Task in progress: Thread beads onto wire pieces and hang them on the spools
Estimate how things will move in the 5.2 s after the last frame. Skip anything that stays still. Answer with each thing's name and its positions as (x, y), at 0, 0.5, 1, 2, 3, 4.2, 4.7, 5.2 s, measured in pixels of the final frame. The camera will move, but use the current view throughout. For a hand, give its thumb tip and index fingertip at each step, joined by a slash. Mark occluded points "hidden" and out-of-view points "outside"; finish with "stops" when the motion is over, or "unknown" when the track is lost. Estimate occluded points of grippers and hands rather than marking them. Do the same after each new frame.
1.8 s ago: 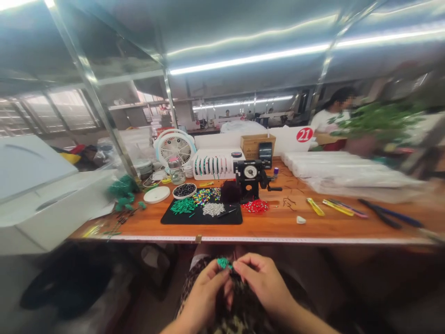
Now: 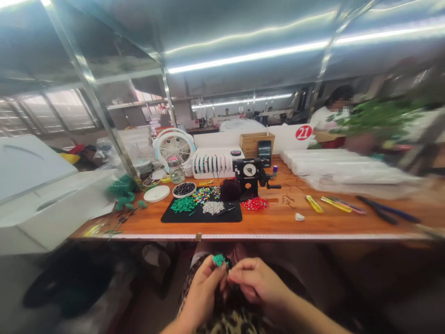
bunch of green beaded wire pieces: (219, 260) (222, 265) (218, 258) (218, 256) (218, 254) (222, 258) (209, 254) (216, 256)
left hand: (227, 263)/(222, 272) (233, 268)/(230, 274) (224, 262)/(218, 276) (227, 261)/(223, 274) (226, 260)/(218, 277) (230, 262)/(224, 271) (219, 259)/(213, 268) (223, 262)/(220, 268)
right hand: (228, 273)/(233, 284) (229, 277)/(232, 279) (234, 293)/(237, 300) (234, 259)/(238, 272) (228, 280)/(223, 292) (230, 263)/(227, 274) (236, 274)/(242, 283) (232, 279)/(239, 288)

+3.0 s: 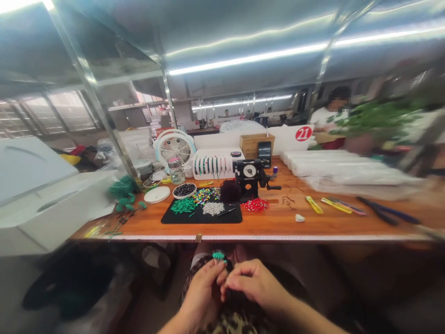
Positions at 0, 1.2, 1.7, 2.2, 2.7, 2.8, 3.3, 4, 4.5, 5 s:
bunch of green beaded wire pieces: (218, 255) (222, 259) (209, 255) (216, 257) (213, 256) (219, 257) (222, 259) (225, 266) (219, 260) (218, 259)
left hand: (227, 261)/(218, 278) (230, 263)/(224, 272) (219, 260)/(213, 270) (223, 263)/(220, 269) (221, 256)/(220, 266) (230, 261)/(228, 270) (231, 265)/(227, 274) (234, 273)/(233, 272) (228, 265)/(220, 275) (228, 265)/(221, 273)
right hand: (228, 281)/(223, 293) (230, 264)/(227, 276) (237, 275)/(243, 284) (233, 280)/(239, 289) (239, 262)/(244, 277) (236, 260)/(238, 273) (235, 260)/(235, 268) (233, 262)/(231, 270) (233, 273)/(233, 288) (232, 286)/(234, 303)

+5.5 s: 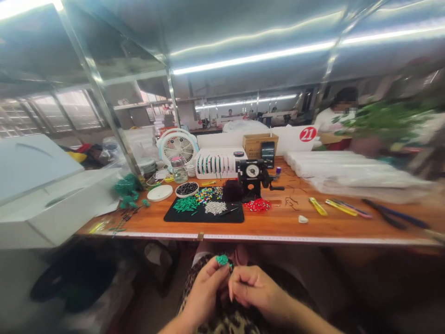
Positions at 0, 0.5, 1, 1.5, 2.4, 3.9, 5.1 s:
left hand: (232, 266)/(227, 270) (231, 266)/(226, 275) (228, 265)/(225, 270) (238, 270)/(233, 278) (238, 274)/(236, 272) (231, 265)/(228, 271) unknown
right hand: (231, 284)/(234, 303) (231, 270)/(240, 283) (234, 288)/(240, 298) (234, 262)/(234, 275) (234, 261)/(233, 268) (230, 268)/(233, 288) (241, 262)/(246, 279)

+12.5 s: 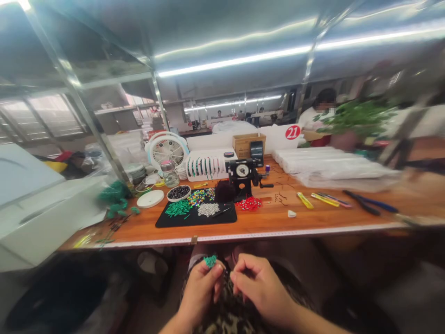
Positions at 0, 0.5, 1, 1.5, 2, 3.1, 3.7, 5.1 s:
bunch of green beaded wire pieces: (210, 261) (211, 260) (211, 264) (212, 248) (211, 247) (211, 251) (211, 251) (211, 260)
left hand: (222, 264)/(221, 280) (225, 261)/(223, 275) (227, 265)/(223, 271) (223, 254)/(227, 260) (219, 249)/(220, 271) (220, 253)/(218, 267) (221, 255)/(220, 266) (225, 258)/(225, 258)
right hand: (232, 275)/(238, 285) (234, 274)/(239, 283) (229, 267)/(236, 282) (226, 257)/(234, 277) (231, 268)/(239, 279) (233, 273)/(240, 282) (234, 273)/(240, 282) (232, 260)/(233, 274)

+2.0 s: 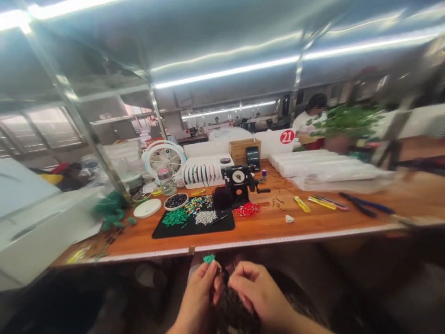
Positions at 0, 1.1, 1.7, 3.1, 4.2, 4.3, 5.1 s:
bunch of green beaded wire pieces: (209, 258) (209, 263) (209, 262) (209, 272) (203, 266) (205, 266) (219, 272)
left hand: (217, 260)/(219, 284) (218, 264)/(217, 280) (219, 266)/(219, 278) (223, 269)/(224, 269) (220, 268)/(220, 278) (221, 268)/(223, 276) (223, 280)/(223, 282)
right hand: (230, 281)/(238, 292) (231, 285)/(239, 295) (232, 286)/(239, 295) (230, 272)/(232, 287) (228, 281)/(236, 295) (231, 277)/(239, 290) (228, 273)/(227, 281)

